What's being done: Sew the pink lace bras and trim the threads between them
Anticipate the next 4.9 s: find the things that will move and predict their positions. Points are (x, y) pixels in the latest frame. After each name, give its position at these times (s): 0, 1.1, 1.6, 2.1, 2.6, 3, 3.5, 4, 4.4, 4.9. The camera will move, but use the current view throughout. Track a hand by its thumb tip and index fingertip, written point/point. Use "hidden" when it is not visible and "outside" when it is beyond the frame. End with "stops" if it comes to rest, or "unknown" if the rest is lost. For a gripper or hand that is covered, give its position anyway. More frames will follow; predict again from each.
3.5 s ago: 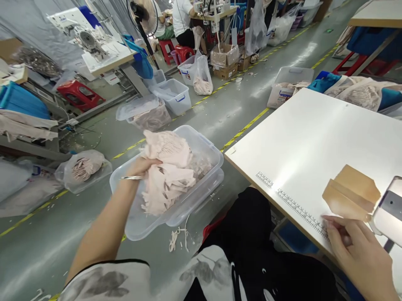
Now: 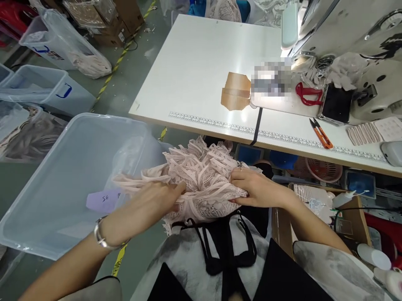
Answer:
right hand: (232, 199)/(235, 192) (234, 200)/(236, 181) (231, 209)/(234, 192) (218, 194)/(217, 174) (226, 178)/(224, 160) (218, 197)/(217, 178) (211, 174)/(217, 170) (205, 189)/(214, 179) (200, 177)/(201, 168) (224, 182)/(231, 178)

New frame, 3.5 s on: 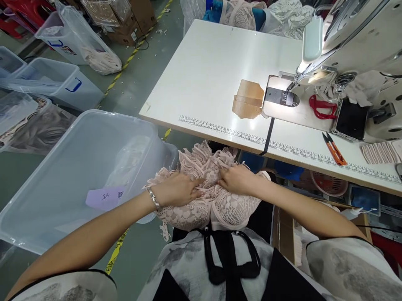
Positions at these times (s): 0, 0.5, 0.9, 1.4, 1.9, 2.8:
stack of pink lace bras: (207, 189) (202, 192) (197, 190) (211, 192) (207, 188) (205, 193)
left hand: (203, 191)/(203, 177) (195, 206)/(181, 203) (188, 197)/(188, 178) (203, 190)/(199, 179) (201, 186)/(192, 175) (200, 193)/(189, 181)
right hand: (218, 181)/(223, 177) (212, 198)/(220, 187) (206, 184)/(207, 174) (230, 190)/(236, 186) (220, 185)/(219, 175) (217, 195)/(223, 187)

